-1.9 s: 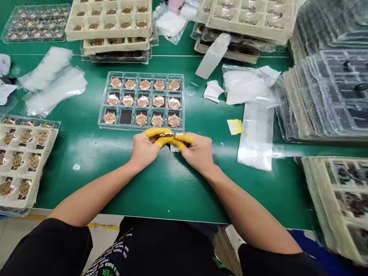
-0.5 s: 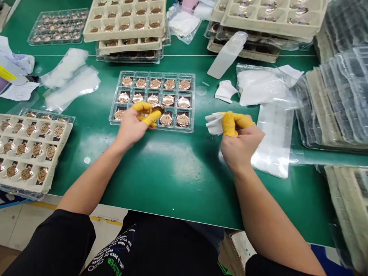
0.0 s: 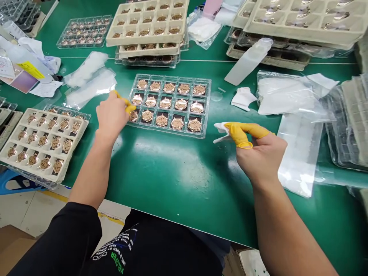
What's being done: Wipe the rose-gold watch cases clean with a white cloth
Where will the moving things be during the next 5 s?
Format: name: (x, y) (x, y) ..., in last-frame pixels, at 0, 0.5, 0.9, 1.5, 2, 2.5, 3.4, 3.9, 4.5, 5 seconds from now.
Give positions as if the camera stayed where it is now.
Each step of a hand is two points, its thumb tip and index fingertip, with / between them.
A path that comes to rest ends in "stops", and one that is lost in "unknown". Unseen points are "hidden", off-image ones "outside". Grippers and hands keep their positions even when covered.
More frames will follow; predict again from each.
white cleaning cloth: (222, 132) (217, 135) (202, 141) (194, 146) (197, 143) (196, 142) (195, 143) (219, 136) (245, 128) (244, 135)
rose-gold watch case: (132, 116) (154, 105) (191, 141) (187, 136) (189, 142) (186, 141) (188, 134) (182, 128) (135, 121) (135, 121)
rose-gold watch case: (197, 108) (197, 108) (197, 108) (197, 108) (197, 108) (197, 108) (197, 108) (197, 108) (197, 108) (204, 105)
left hand: (138, 111)/(133, 107) (161, 117)/(157, 109) (193, 147)/(194, 141) (192, 140)/(188, 135) (189, 147)/(192, 142) (191, 145)/(190, 141) (194, 140)/(189, 132) (182, 133)/(184, 123) (142, 112)/(143, 95) (206, 106)/(206, 98)
right hand: (229, 130)/(226, 130) (225, 135)/(224, 129) (206, 147)/(198, 141) (204, 141)/(196, 137) (199, 145)/(191, 140) (201, 144)/(191, 140) (200, 139)/(198, 134) (225, 126)/(222, 128) (262, 120)/(252, 116) (255, 123)/(252, 117)

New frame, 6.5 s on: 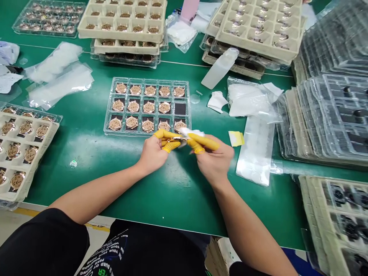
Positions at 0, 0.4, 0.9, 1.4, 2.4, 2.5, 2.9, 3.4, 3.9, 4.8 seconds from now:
white cleaning cloth: (190, 134) (194, 135) (195, 138) (178, 147) (183, 139) (184, 143) (206, 139) (186, 142) (181, 141) (225, 124)
rose-gold watch case: (181, 140) (180, 141) (176, 141) (170, 149) (176, 138) (177, 141) (175, 139) (173, 136) (175, 140) (180, 108)
left hand: (179, 144)/(177, 138) (179, 148)/(181, 141) (178, 146)/(177, 139) (174, 152)/(181, 147) (180, 144)/(180, 137) (181, 149)/(183, 141) (183, 144)/(178, 137) (181, 141)/(174, 135) (184, 151)/(177, 141) (181, 86)/(179, 79)
right hand: (192, 142)/(187, 138) (197, 140)/(189, 137) (201, 137)/(203, 130) (184, 149)/(176, 145) (185, 142)/(183, 136) (183, 144)/(181, 139) (207, 127)/(204, 129) (191, 138)/(188, 135) (180, 141)/(177, 137) (239, 121)/(235, 115)

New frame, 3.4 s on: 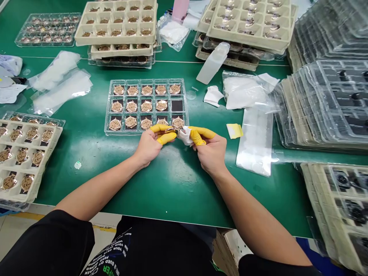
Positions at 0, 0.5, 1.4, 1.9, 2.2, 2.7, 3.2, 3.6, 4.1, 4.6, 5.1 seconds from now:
white cleaning cloth: (185, 136) (180, 136) (222, 115) (217, 122) (214, 125) (181, 136) (180, 137) (182, 139) (181, 135) (183, 135) (178, 135)
rose-gold watch case: (171, 131) (173, 135) (177, 104) stops
rose-gold watch case: (161, 105) (161, 105) (161, 105) (161, 103) (164, 97) (173, 139) (172, 139) (174, 134) (174, 138) (173, 138) (171, 140)
left hand: (179, 136)/(173, 131) (182, 146)/(176, 136) (177, 83)/(175, 76) (167, 100)/(161, 97) (165, 106)/(163, 98) (177, 145)/(176, 137) (173, 143)/(176, 135) (174, 139)/(172, 134) (174, 143)/(175, 138) (172, 143)/(175, 136) (170, 145)/(176, 138)
right hand: (189, 132)/(187, 130) (178, 136)/(175, 132) (234, 111)/(230, 106) (222, 117)/(222, 109) (223, 120)/(220, 112) (184, 142)/(175, 141) (186, 142)/(174, 138) (190, 137)/(180, 135) (183, 140)/(173, 137) (188, 139)/(175, 136) (188, 141)/(174, 138)

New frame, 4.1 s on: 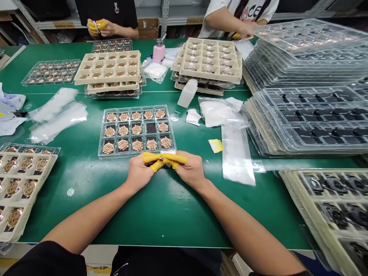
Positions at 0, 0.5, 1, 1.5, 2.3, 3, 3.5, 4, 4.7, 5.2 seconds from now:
white cleaning cloth: (168, 156) (170, 155) (166, 155) (168, 155) (166, 154) (168, 157) (180, 151) (164, 161) (187, 142) (195, 141)
rose-gold watch case: (162, 159) (161, 159) (160, 161) (160, 159) (159, 158) (159, 157) (159, 157) (158, 159) (150, 146) (150, 129)
left hand: (163, 163)/(164, 158) (162, 163)/(164, 156) (161, 165)/(165, 159) (163, 164)/(164, 158) (161, 163)/(162, 157) (165, 163)/(162, 157) (166, 161)/(163, 158) (168, 168)/(167, 162) (148, 141)/(152, 135) unknown
right hand: (171, 160)/(161, 158) (175, 159)/(164, 157) (175, 160)/(163, 159) (169, 161)/(160, 158) (174, 163)/(161, 158) (169, 159)/(161, 155) (181, 141)/(179, 146) (163, 157)/(161, 154) (187, 147)/(189, 140) (199, 142)/(196, 139)

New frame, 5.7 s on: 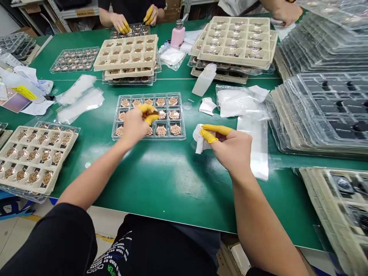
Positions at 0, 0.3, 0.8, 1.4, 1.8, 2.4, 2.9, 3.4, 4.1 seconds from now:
white cleaning cloth: (199, 138) (179, 148) (175, 144) (173, 144) (180, 147) (180, 142) (173, 141) stops
rose-gold watch case: (152, 114) (168, 143) (167, 145) (166, 145) (170, 141) (171, 144) (166, 144) (168, 139) (166, 139)
left hand: (156, 120)/(158, 114) (176, 149)/(176, 143) (169, 149)/(174, 147) (169, 148)/(172, 142) (171, 145)/(169, 139) (171, 148)/(173, 143) (169, 149)/(172, 146) (171, 146)/(170, 140) (172, 145)/(170, 139)
right hand: (202, 133)/(202, 128) (181, 144)/(178, 137) (182, 148)/(171, 144) (181, 146)/(170, 142) (184, 141)/(179, 141) (188, 144)/(180, 141) (178, 148)/(166, 144) (178, 141)/(173, 137) (175, 143)/(172, 138)

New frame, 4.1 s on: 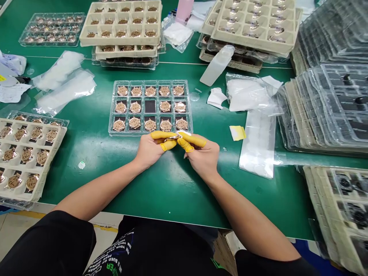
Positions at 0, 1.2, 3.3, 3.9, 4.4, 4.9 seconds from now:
white cleaning cloth: (183, 137) (177, 147) (197, 136) (195, 137) (197, 133) (190, 145)
rose-gold watch case: (174, 137) (172, 137) (150, 108) stops
rose-gold watch case: (135, 107) (135, 107) (135, 107) (135, 107) (135, 108) (177, 142)
right hand: (182, 141)/(179, 135) (181, 138)/(180, 133) (202, 124)/(199, 122) (200, 125)/(197, 123) (205, 128)/(202, 121) (192, 143)/(187, 136)

